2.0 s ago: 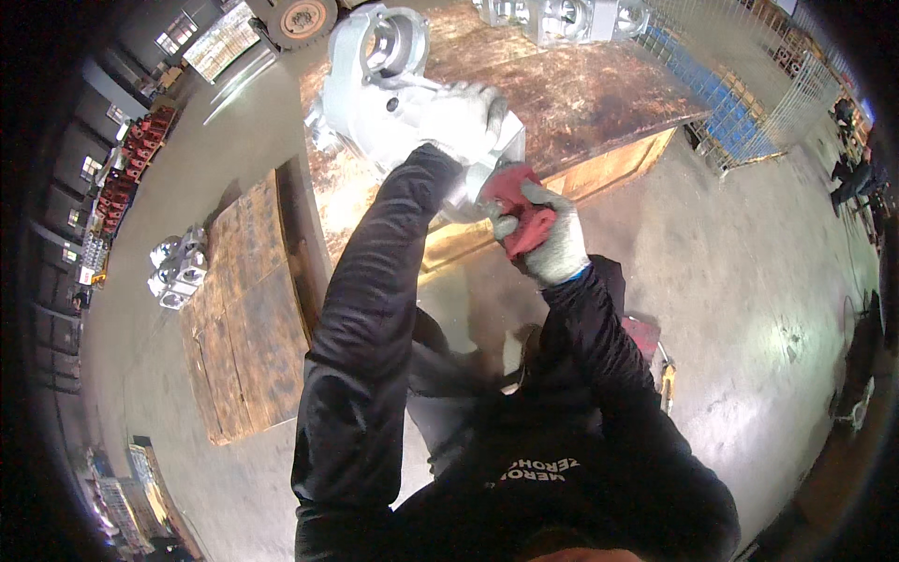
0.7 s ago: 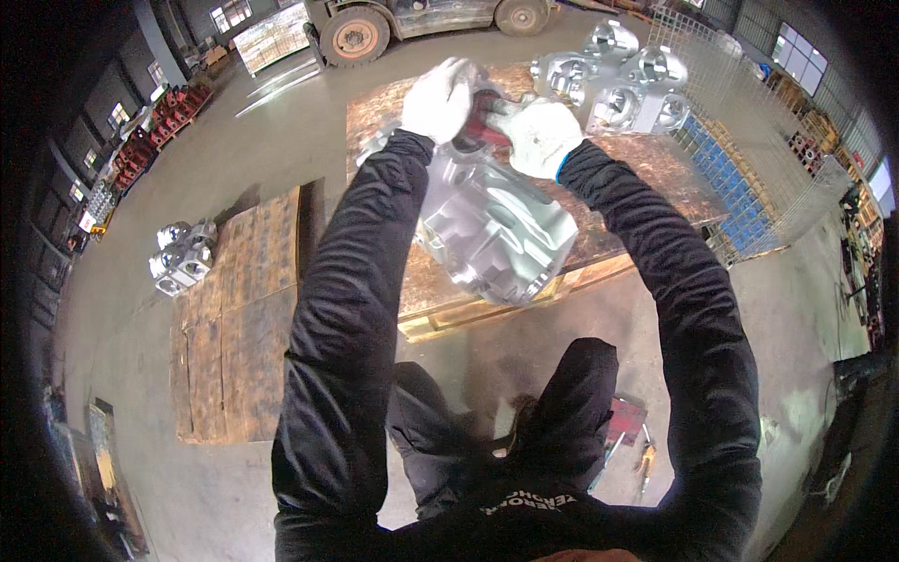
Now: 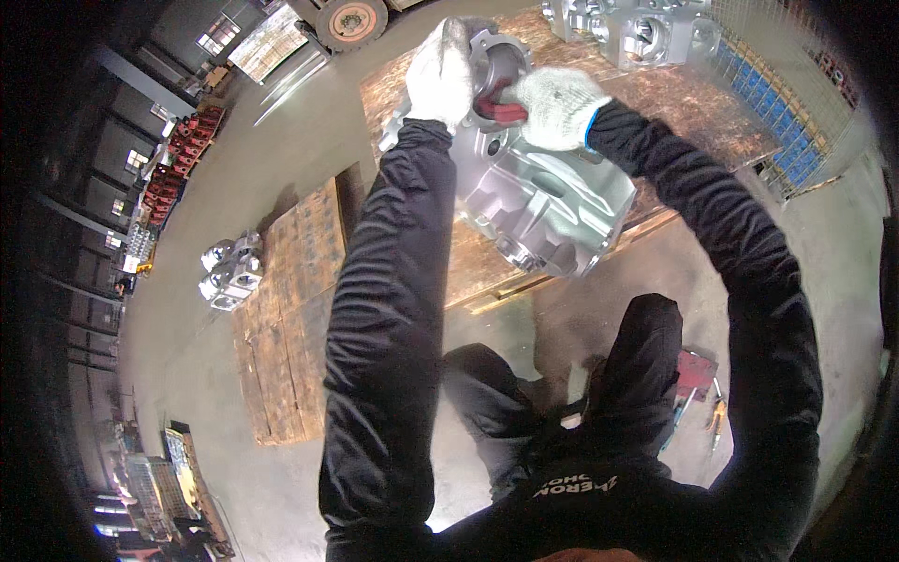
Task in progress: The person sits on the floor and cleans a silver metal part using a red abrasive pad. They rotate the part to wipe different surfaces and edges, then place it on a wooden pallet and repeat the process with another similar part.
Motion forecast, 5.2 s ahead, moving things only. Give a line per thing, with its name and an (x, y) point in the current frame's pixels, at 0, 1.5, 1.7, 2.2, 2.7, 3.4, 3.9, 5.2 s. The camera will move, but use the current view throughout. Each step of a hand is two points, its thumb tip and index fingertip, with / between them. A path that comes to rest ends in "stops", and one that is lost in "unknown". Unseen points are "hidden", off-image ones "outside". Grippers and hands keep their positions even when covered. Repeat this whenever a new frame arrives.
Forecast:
silver metal housing: (520, 176) (501, 171) (512, 168) (509, 173) (490, 184) (501, 155) (514, 168) (513, 181)
red abrasive pad: (500, 107) (498, 83) (527, 104) (621, 177) (607, 230) (476, 264) (467, 276) (470, 281)
left hand: (454, 29)/(476, 29) (437, 34)/(459, 33) (438, 34)/(463, 31) (445, 38)/(460, 35) (491, 33)/(444, 27) (483, 58)/(450, 21) (423, 191)/(415, 176) (409, 194)/(406, 181)
right hand: (518, 117)/(522, 103) (499, 74)/(485, 72) (545, 121)/(516, 92) (646, 199)/(614, 168) (620, 251)/(603, 232) (492, 272)/(478, 240) (486, 289)/(477, 269) (489, 287)/(481, 263)

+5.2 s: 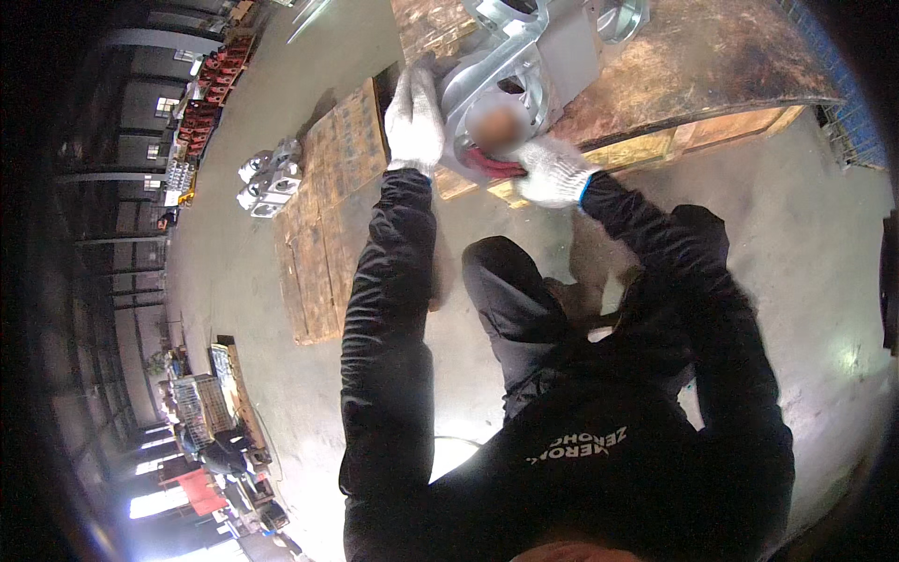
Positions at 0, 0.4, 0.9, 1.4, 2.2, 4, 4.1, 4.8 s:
silver metal housing: (541, 63) (538, 48) (531, 46) (514, 41) (528, 66) stops
red abrasive pad: (492, 163) (502, 154) (494, 135) (526, 182) (635, 97) (640, 124) (640, 131) (647, 106)
left hand: (420, 72)/(420, 63) (420, 73)/(424, 60) (412, 77)/(416, 65) (480, 94)/(451, 56) (385, 12)/outside (601, 120)/(612, 113) (609, 120)/(622, 115) (619, 81)/(622, 67)
right hand: (512, 170)/(504, 145) (506, 143)/(491, 138) (505, 134)/(487, 125) (542, 195)/(533, 165) (640, 115)/(640, 97) (649, 116)/(629, 107) (650, 123)/(631, 113) outside

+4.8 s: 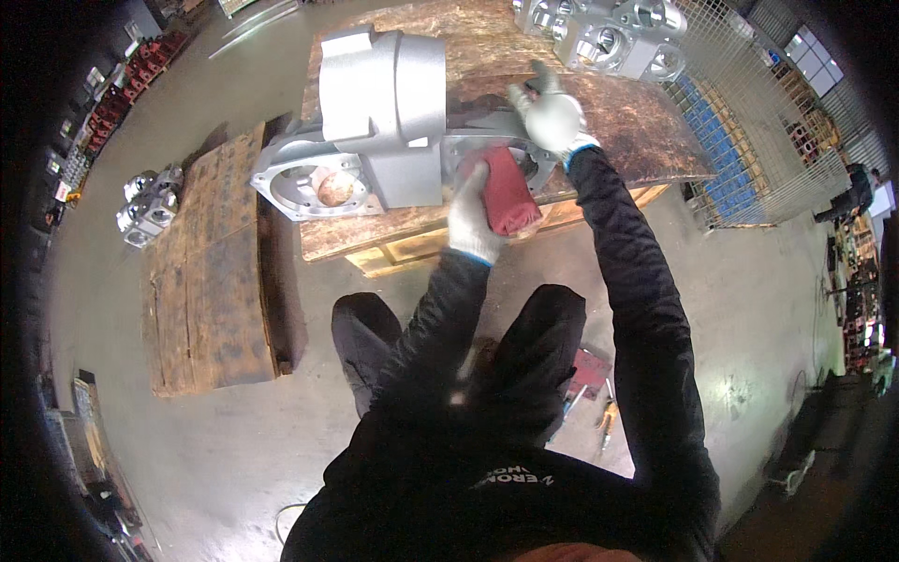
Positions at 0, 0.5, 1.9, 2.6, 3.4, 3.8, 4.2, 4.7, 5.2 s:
silver metal housing: (405, 148) (397, 159) (409, 143) (409, 143) (394, 133) (373, 134) (375, 137) (357, 136) (366, 130)
red abrasive pad: (506, 191) (519, 171) (511, 186) (557, 223) (525, 210) (469, 239) (487, 213) (458, 225) (494, 222)
left hand: (484, 169)/(491, 155) (515, 188)/(513, 170) (501, 204)/(501, 182) (451, 201)/(416, 156) (312, 48)/(303, 24) (273, 42)/(282, 19) (308, 19)/(294, 32) (304, 21)/(290, 30) (306, 17)/(288, 25)
right hand: (511, 90)/(541, 64) (498, 95)/(517, 79) (579, 203)/(591, 179) (549, 213)/(562, 207) (516, 224)/(530, 192) (474, 264)/(476, 225) (488, 244)/(476, 211) (475, 252)/(462, 218) (508, 197)/(487, 190)

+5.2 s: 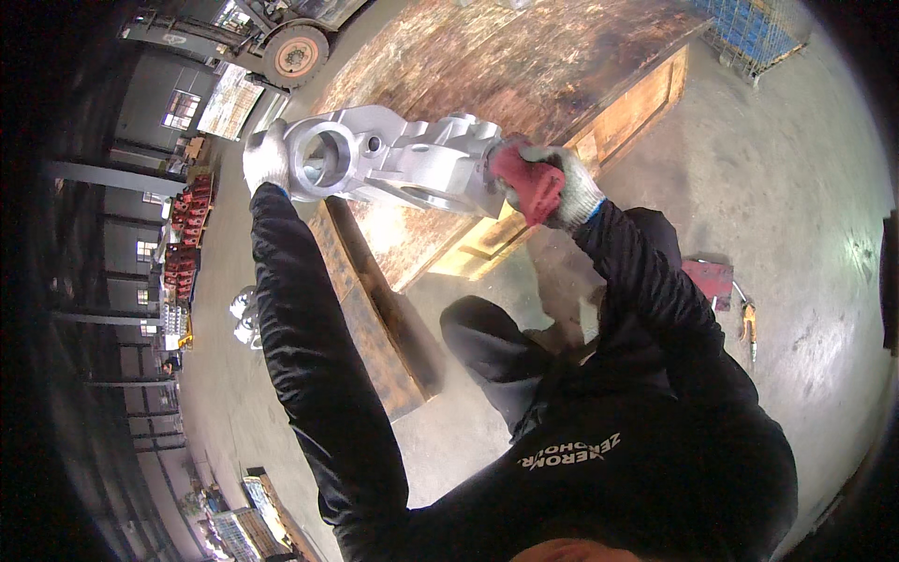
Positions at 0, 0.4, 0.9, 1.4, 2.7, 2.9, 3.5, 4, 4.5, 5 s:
silver metal housing: (396, 162) (398, 163) (416, 148) (409, 156) (415, 159) (411, 146) (382, 208) (381, 217) (381, 220) (386, 209)
red abrasive pad: (527, 180) (509, 194) (549, 172) (355, 144) (375, 156) (487, 82) (504, 199) (473, 243) (471, 209) (495, 241)
left hand: (280, 119)/(274, 130) (277, 119)/(271, 130) (291, 114)/(281, 126) (301, 102)/(292, 116) (292, 117)/(283, 127) (294, 116)/(287, 128) (271, 152)/(277, 144) (264, 151)/(268, 149) (266, 150)/(271, 149) (271, 147)/(274, 147)
right hand: (524, 152)/(506, 156) (538, 202)/(502, 186) (542, 189)/(537, 156) (394, 153)/(358, 140) (403, 161)/(367, 148) (472, 101)/(468, 87) (503, 214)/(500, 190) (500, 264)/(462, 230) (482, 223)/(467, 202) (498, 262)/(494, 246)

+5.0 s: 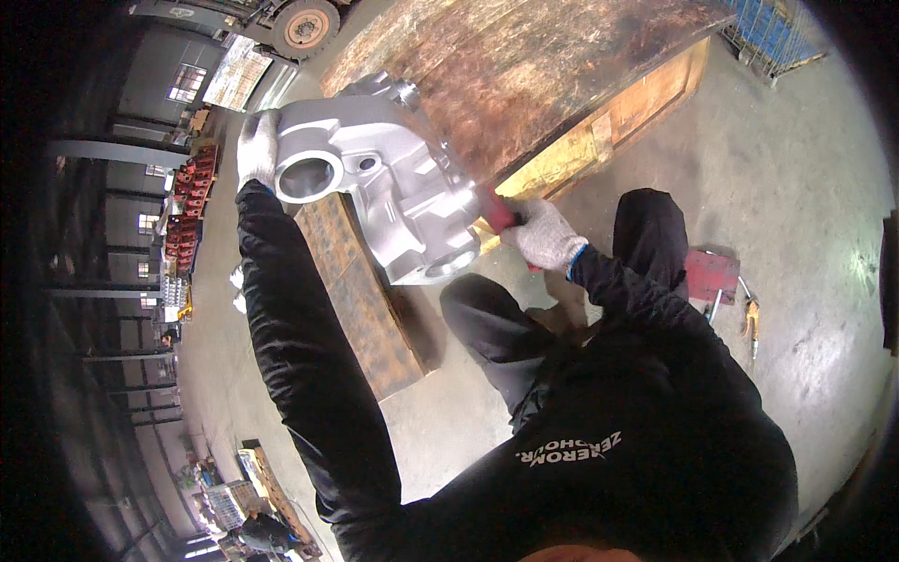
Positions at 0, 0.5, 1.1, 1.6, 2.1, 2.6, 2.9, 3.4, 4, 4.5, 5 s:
silver metal housing: (386, 180) (386, 180) (388, 175) (384, 179) (383, 181) (380, 197) (398, 178) (415, 148) (432, 163) (385, 189) (379, 148)
red abrasive pad: (499, 214) (469, 172) (424, 59) (443, 92) (427, 87) (426, 103) (437, 92) hidden hidden hidden hidden
left hand: (269, 114)/(273, 114) (267, 115)/(270, 115) (272, 114)/(276, 114) (269, 119)/(274, 120) (271, 118)/(274, 119) (266, 140)/(267, 140) (291, 114)/(289, 118) (305, 95)/(300, 106) (317, 118)/(308, 129) (329, 132)/(315, 134) (346, 121)/(328, 124)
right hand: (501, 234)/(497, 219) (482, 199)/(461, 169) (427, 75)/(422, 56) (447, 103)/(435, 80) (406, 72)/(428, 91) (423, 95)/(424, 100) (443, 98)/(454, 94) (470, 201)/(454, 177) (427, 359)/(424, 358) (438, 223)/(455, 242) (412, 129)/(421, 197)

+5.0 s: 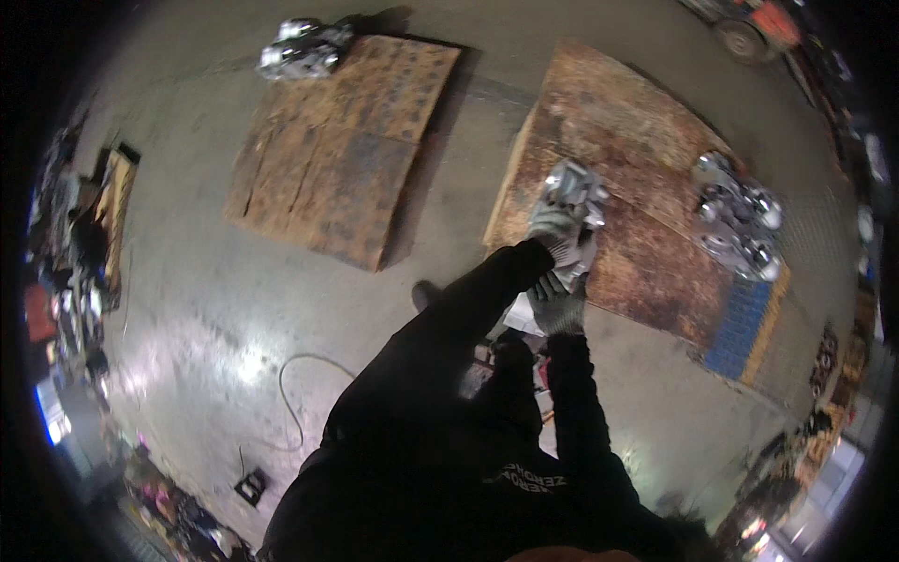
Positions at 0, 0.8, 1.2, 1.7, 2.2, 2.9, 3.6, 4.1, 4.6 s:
silver metal housing: (565, 232) (545, 236) (515, 203) (389, 106) (301, 94) (287, 85) (293, 79) stops
left hand: (585, 233)/(579, 208) (555, 238)/(552, 214) (553, 189)/(548, 182) (405, 91)/(400, 103) (295, 90)/(295, 102) (277, 83)/(279, 91) (277, 80)/(276, 83) (351, 124)/(355, 120) (488, 176)/(494, 169)
right hand: (587, 271)/(543, 271) (588, 273)/(576, 280) (547, 240)/(567, 247) (397, 120)/(416, 110) (314, 98)/(324, 100) (298, 81)/(299, 90) (377, 122)/(375, 126) (442, 165)/(441, 172) (455, 341)/(448, 341)

